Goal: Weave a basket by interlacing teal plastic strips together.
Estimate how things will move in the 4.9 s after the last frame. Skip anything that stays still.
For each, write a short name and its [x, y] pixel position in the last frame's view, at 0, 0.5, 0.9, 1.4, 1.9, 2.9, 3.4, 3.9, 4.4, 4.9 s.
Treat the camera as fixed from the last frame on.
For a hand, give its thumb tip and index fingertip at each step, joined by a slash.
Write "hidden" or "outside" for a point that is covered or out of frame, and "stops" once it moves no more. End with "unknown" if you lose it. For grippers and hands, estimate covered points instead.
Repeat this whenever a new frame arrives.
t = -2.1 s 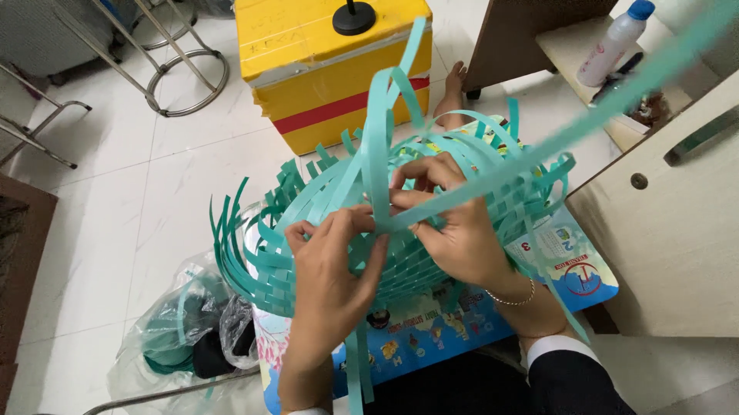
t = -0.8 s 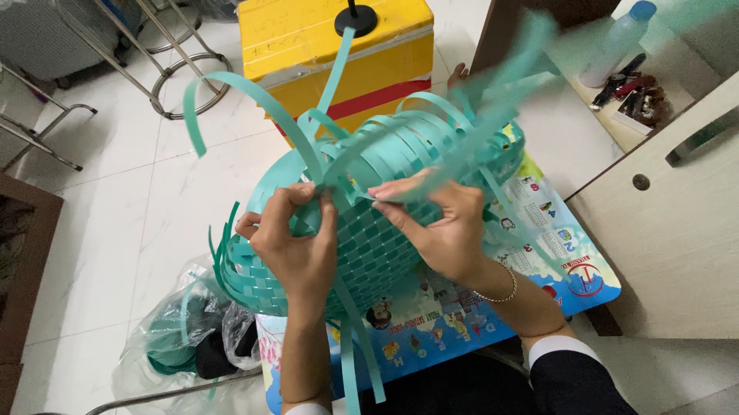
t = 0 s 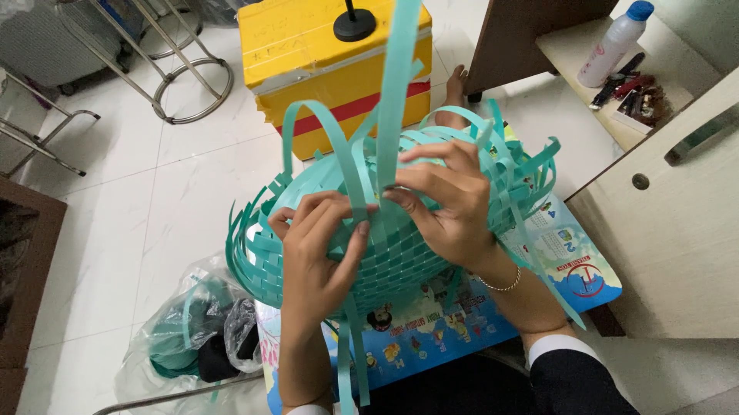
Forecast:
left hand: [365, 223]/[372, 211] [385, 233]/[370, 224] [383, 236]/[364, 230] [365, 241]/[348, 243] [364, 239]/[351, 239] [357, 229]/[338, 242] [347, 216]/[328, 229] [350, 218]/[340, 215] [358, 225]/[344, 214] [348, 221]/[284, 181]
right hand: [384, 188]/[385, 184] [383, 209]/[375, 207] [378, 219]/[366, 216] [405, 243]/[399, 248] [396, 222]/[382, 206] [383, 203]/[381, 194] [398, 224]/[399, 219] [412, 242]/[407, 240] [407, 198]/[396, 148] [398, 214]/[393, 202]

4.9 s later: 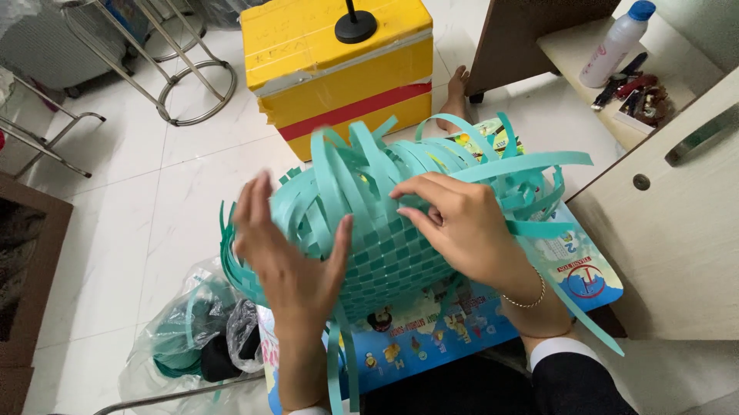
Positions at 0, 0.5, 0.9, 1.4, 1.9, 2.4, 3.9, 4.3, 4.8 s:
teal woven plastic basket: [381, 231] [379, 232] [373, 233] [362, 232] [361, 236] [355, 236] [359, 226] stops
left hand: [350, 219]/[287, 179] [372, 241]/[393, 212] [371, 239]/[392, 214] [362, 230]/[382, 200] [354, 228]/[381, 212] [362, 226]/[363, 218] [377, 228]/[368, 230] [380, 227]/[370, 229] [386, 239]/[378, 240]
right hand: [400, 211]/[395, 200] [415, 220]/[400, 202] [428, 237]/[406, 227] [433, 325]/[400, 315] [403, 224]/[391, 198] [378, 228]/[380, 210] [420, 258]/[411, 243] [413, 225]/[403, 196] [423, 236]/[422, 222]

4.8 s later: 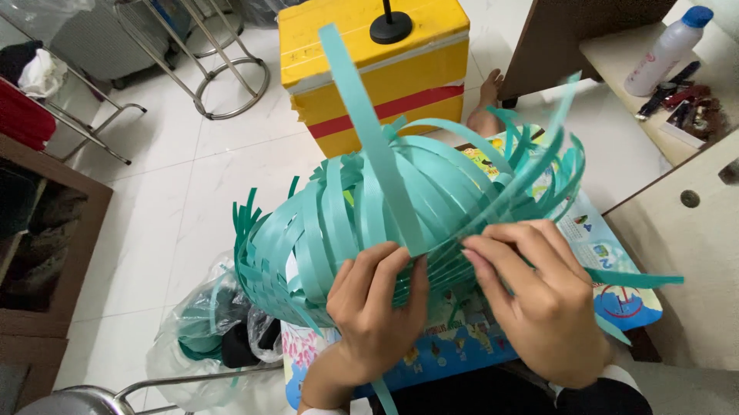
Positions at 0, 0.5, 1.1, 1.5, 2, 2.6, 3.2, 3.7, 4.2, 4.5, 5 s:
teal woven plastic basket: [393, 236] [389, 242] [402, 240] [401, 242] [392, 241] [387, 243] [391, 244] [397, 244] [402, 246] [413, 247] [412, 255]
left hand: [421, 255]/[411, 256] [422, 259]/[410, 256] [431, 254]/[421, 252] [434, 254]/[433, 252] [397, 225]/[398, 225] [384, 216]/[382, 214] [410, 229]/[421, 207] [428, 240]/[441, 212] [344, 266]/[359, 267] [305, 280]/[321, 282] [341, 245]/[346, 217]
right hand: [459, 255]/[459, 240] [442, 229]/[420, 196] [441, 212]/[448, 183] [465, 222]/[457, 209] [428, 216]/[436, 197] [464, 247]/[463, 252] [449, 229]/[455, 221] [461, 268]/[474, 253] [482, 237]/[498, 231] [512, 256]/[512, 250] [588, 348]/[566, 339]

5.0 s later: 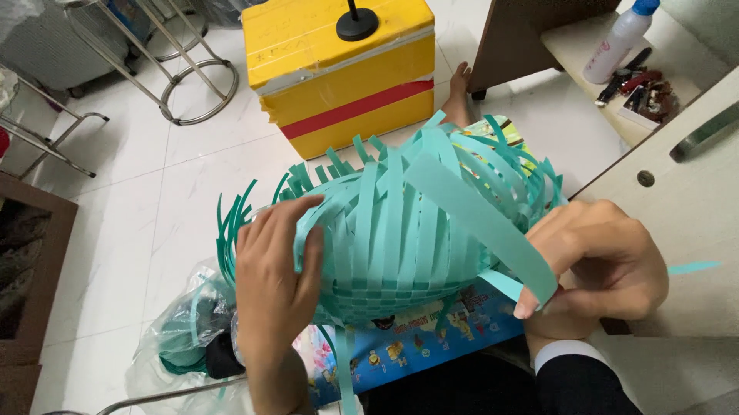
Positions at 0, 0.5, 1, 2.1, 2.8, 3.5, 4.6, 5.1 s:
teal woven plastic basket: [383, 236] [391, 234] [391, 236] [408, 236] [400, 237] [386, 241] stops
left hand: [315, 233]/[319, 205] [352, 209]/[365, 177] [353, 199]/[375, 172] [396, 253]/[373, 190] [416, 264]/[395, 203] [366, 294]/[351, 241] [348, 224]/[336, 210] [432, 249]/[437, 210]
right hand: [546, 306]/[527, 301] [547, 312]/[532, 309] [543, 311]/[528, 306] [482, 190]/[485, 188] [451, 212]/[468, 158] [452, 209]/[452, 166] [443, 218]/[439, 178] [443, 218]/[444, 186]

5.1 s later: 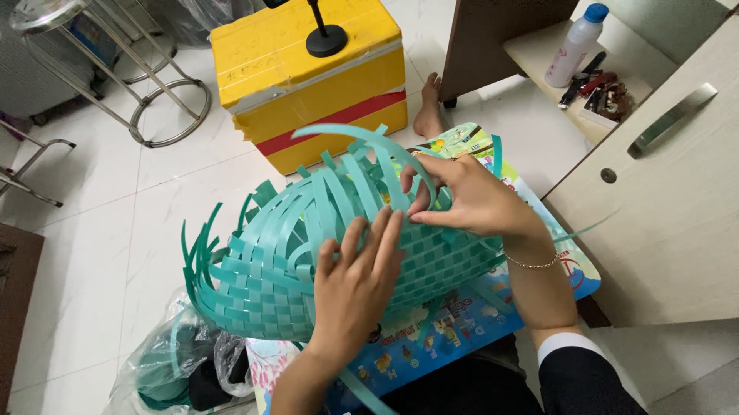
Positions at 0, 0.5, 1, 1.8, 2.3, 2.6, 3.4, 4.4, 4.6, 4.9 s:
left hand: [400, 251]/[399, 213] [413, 236]/[406, 217] [417, 232]/[418, 222] [426, 235]/[430, 253] [432, 241]/[435, 257] [426, 244]/[437, 262] [433, 244]/[428, 244] [423, 242]/[428, 244] [409, 232]/[421, 234] [447, 258]/[452, 248]
right hand: [407, 221]/[405, 190] [412, 216]/[409, 187] [417, 199]/[415, 192] [500, 232]/[478, 236] [451, 229]/[431, 203] [450, 229]/[434, 208] [470, 234]/[473, 238] [469, 229]/[475, 214] [461, 231]/[455, 226] [468, 247]/[461, 242]

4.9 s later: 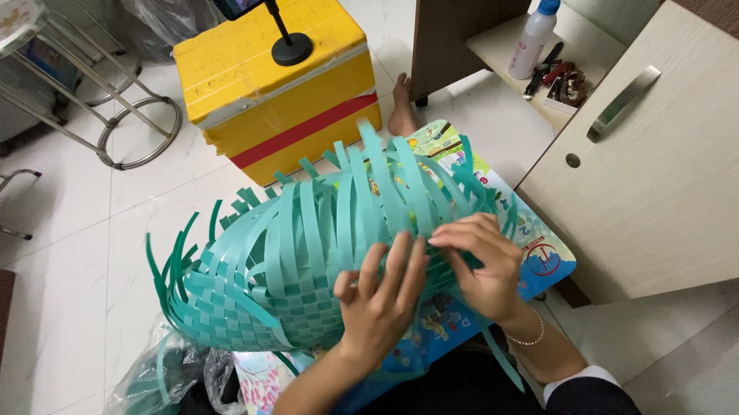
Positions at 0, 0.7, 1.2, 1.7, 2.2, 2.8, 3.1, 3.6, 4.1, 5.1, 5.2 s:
left hand: [418, 257]/[422, 247] [415, 256]/[426, 257] [407, 265]/[429, 261] [421, 237]/[430, 222] [447, 253]/[452, 233] [444, 253]/[441, 250] [447, 252]/[440, 255] [441, 253]/[433, 258] [436, 247]/[428, 248] [442, 250]/[439, 238] [437, 246]/[436, 230]
right hand: [436, 245]/[430, 240] [451, 256]/[449, 238] [443, 235]/[436, 215] [455, 265]/[463, 265] [469, 244]/[463, 243] [524, 228]/[513, 209] [514, 223]/[511, 184] [526, 220]/[506, 176] [491, 275]/[543, 227] [467, 251]/[482, 219] [466, 244]/[486, 207]

